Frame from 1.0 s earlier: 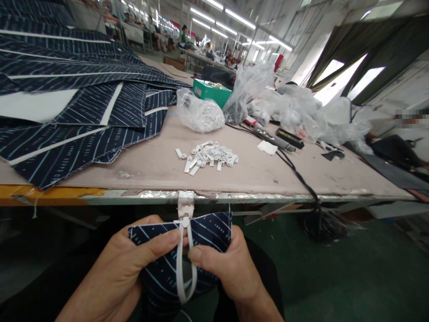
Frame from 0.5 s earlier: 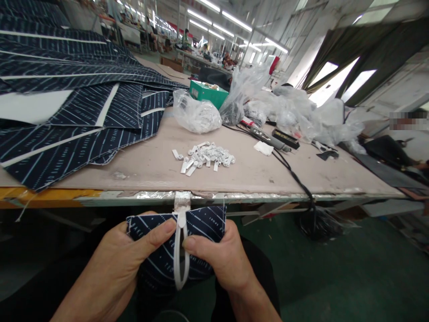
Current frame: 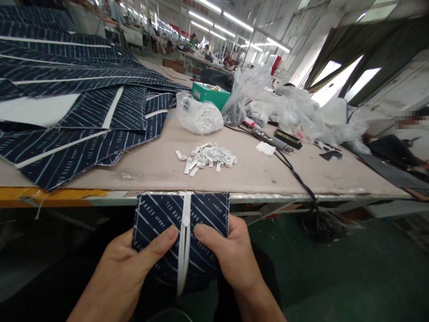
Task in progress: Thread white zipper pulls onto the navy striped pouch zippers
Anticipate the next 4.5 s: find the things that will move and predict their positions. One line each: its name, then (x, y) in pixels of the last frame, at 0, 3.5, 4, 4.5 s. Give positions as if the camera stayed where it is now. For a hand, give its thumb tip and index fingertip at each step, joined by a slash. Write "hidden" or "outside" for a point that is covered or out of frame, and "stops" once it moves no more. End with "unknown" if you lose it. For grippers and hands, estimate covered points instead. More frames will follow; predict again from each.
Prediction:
navy striped pouch panel with white zipper: (183, 240) hidden (89, 289) (176, 307)
right hand: (193, 228)/(194, 232) (173, 236)/(181, 234) (173, 225)/(184, 216) (195, 276)/(195, 259)

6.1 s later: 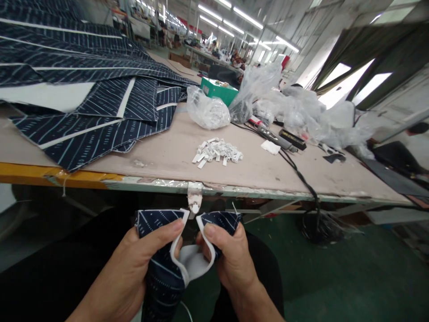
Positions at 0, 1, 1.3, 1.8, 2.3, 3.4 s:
navy striped pouch panel with white zipper: (176, 255) (178, 246) (180, 245) (182, 241) (188, 232) (183, 240)
left hand: (185, 218)/(168, 249) (191, 215)/(179, 234) (195, 214)/(179, 238) (194, 214)/(182, 231) (198, 210)/(190, 215) (194, 219)/(191, 221)
right hand: (206, 225)/(204, 240) (203, 215)/(204, 229) (203, 215)/(203, 227) (202, 214)/(200, 228) (200, 210)/(195, 220) (201, 219)/(198, 231)

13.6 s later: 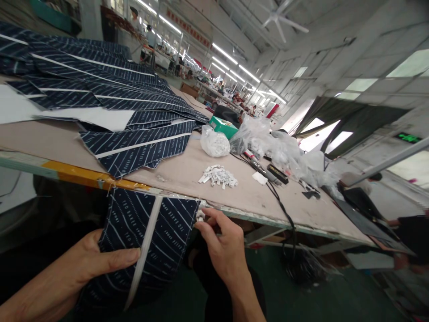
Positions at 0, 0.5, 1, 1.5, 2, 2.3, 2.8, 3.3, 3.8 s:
navy striped pouch panel with white zipper: (144, 246) (188, 272) (189, 265) (184, 250) (188, 249) (189, 247) (191, 246) (193, 244) (195, 239)
left hand: (142, 251)/(147, 243) (191, 272)/(189, 263) (206, 243)/(194, 252) (194, 230)/(185, 242) (198, 229)/(195, 232) (200, 228)/(196, 231) (200, 227)/(196, 231) (202, 225)/(198, 228) (203, 219)/(198, 224)
right hand: (202, 224)/(198, 217) (200, 250)/(196, 249) (209, 264)/(201, 264) (212, 247)/(206, 258) (209, 239)/(208, 246) (207, 236)/(206, 243) (206, 234)/(208, 243) (204, 233)/(207, 238) (203, 226)/(206, 230)

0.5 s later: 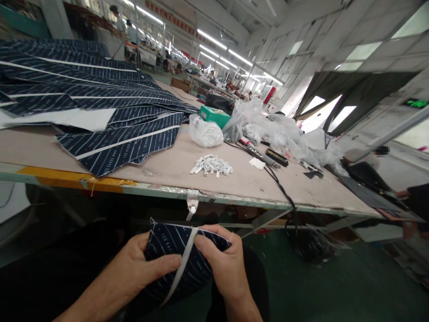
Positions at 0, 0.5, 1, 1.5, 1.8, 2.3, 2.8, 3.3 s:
navy striped pouch panel with white zipper: (182, 259) (181, 252) (175, 239) (180, 238) (181, 236) (183, 234) (185, 233) (187, 228)
left hand: (184, 259)/(184, 251) (197, 229)/(188, 240) (183, 219)/(178, 232) (188, 217)/(187, 221) (190, 216)/(189, 220) (191, 215)/(190, 220) (193, 214)/(191, 217) (194, 208)/(192, 213)
right hand: (192, 237)/(191, 237) (202, 249)/(193, 250) (204, 233)/(199, 245) (201, 226)/(201, 233) (200, 224)/(200, 230) (199, 222)/(202, 230) (196, 221)/(201, 226) (195, 214)/(199, 218)

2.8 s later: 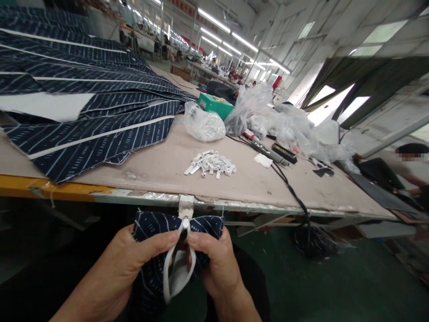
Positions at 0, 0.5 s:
left hand: (183, 232)/(183, 231) (185, 223)/(184, 226)
right hand: (188, 240)/(195, 244) (186, 231)/(192, 235)

